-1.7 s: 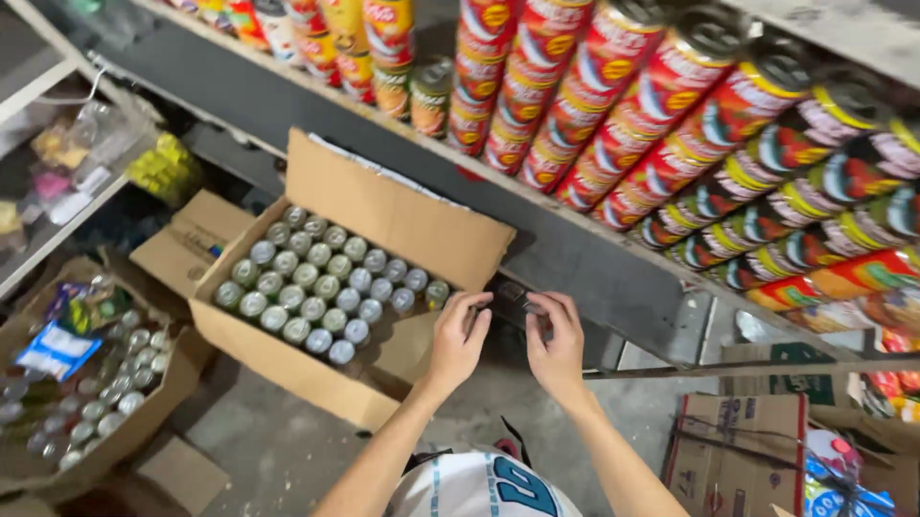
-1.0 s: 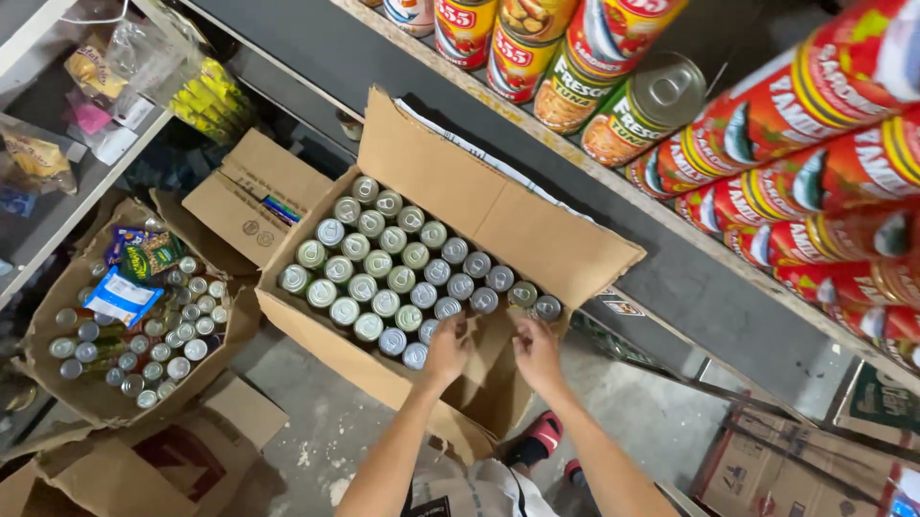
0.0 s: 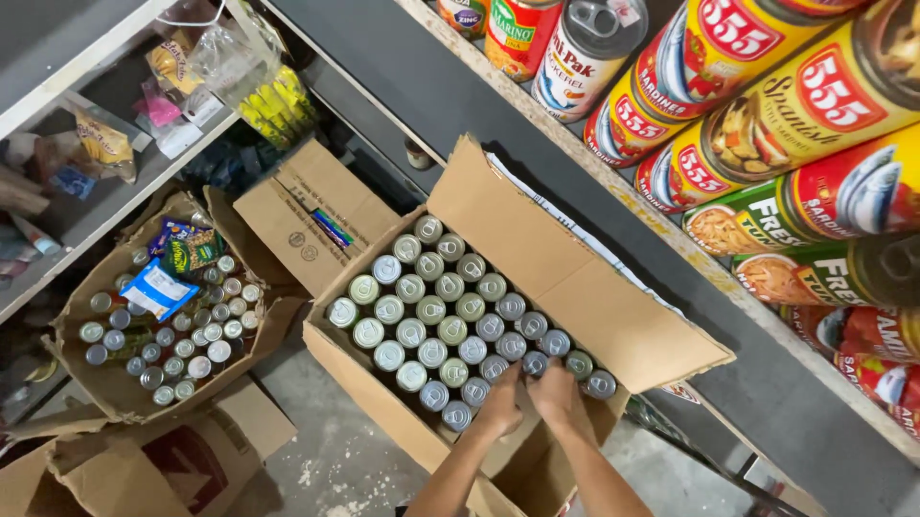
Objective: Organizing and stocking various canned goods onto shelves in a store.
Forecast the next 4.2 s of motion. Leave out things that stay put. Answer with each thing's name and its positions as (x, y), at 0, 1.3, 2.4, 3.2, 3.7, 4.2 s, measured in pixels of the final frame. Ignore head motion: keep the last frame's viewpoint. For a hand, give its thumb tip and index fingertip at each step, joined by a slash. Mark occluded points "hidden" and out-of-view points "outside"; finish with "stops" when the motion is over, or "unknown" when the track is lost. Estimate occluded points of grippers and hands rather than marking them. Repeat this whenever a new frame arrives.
red Young's Town sardine can: (535, 365) (858, 485) hidden outside outside outside
left hand: (514, 402)/(519, 358) (734, 446)/(808, 399) unknown
right hand: (528, 373)/(548, 363) outside unknown

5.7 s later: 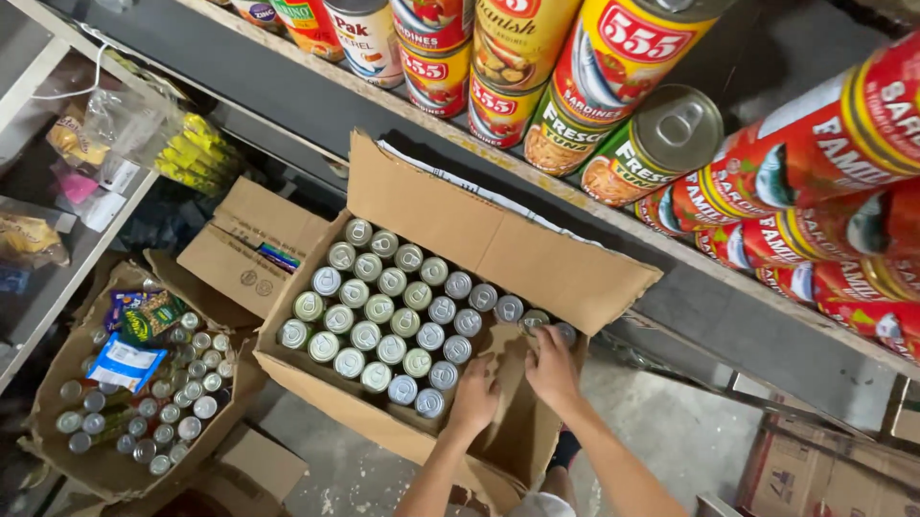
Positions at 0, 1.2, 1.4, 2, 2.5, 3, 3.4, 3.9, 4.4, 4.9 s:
red Young's Town sardine can: (509, 309) (496, 352) (518, 375) (824, 491) hidden hidden hidden hidden hidden hidden
left hand: (494, 384)/(492, 354) (486, 361)/(478, 333) (499, 381)/(492, 343) outside/(795, 423) unknown
right hand: (530, 351)/(533, 326) (492, 358)/(502, 333) (512, 389)/(530, 354) (815, 502)/(858, 447) outside unknown

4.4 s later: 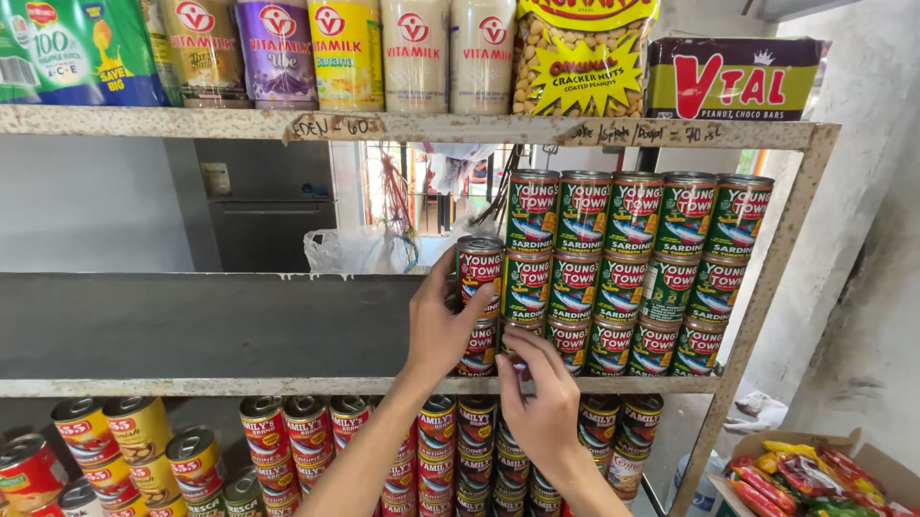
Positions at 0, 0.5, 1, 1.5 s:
left hand: (489, 287)/(455, 246) (486, 297)/(460, 257) (493, 330)/(447, 275) (414, 483)/(378, 442)
right hand: (504, 357)/(508, 337) (500, 369)/(505, 347) (486, 395)/(488, 375) (438, 504)/(441, 498)

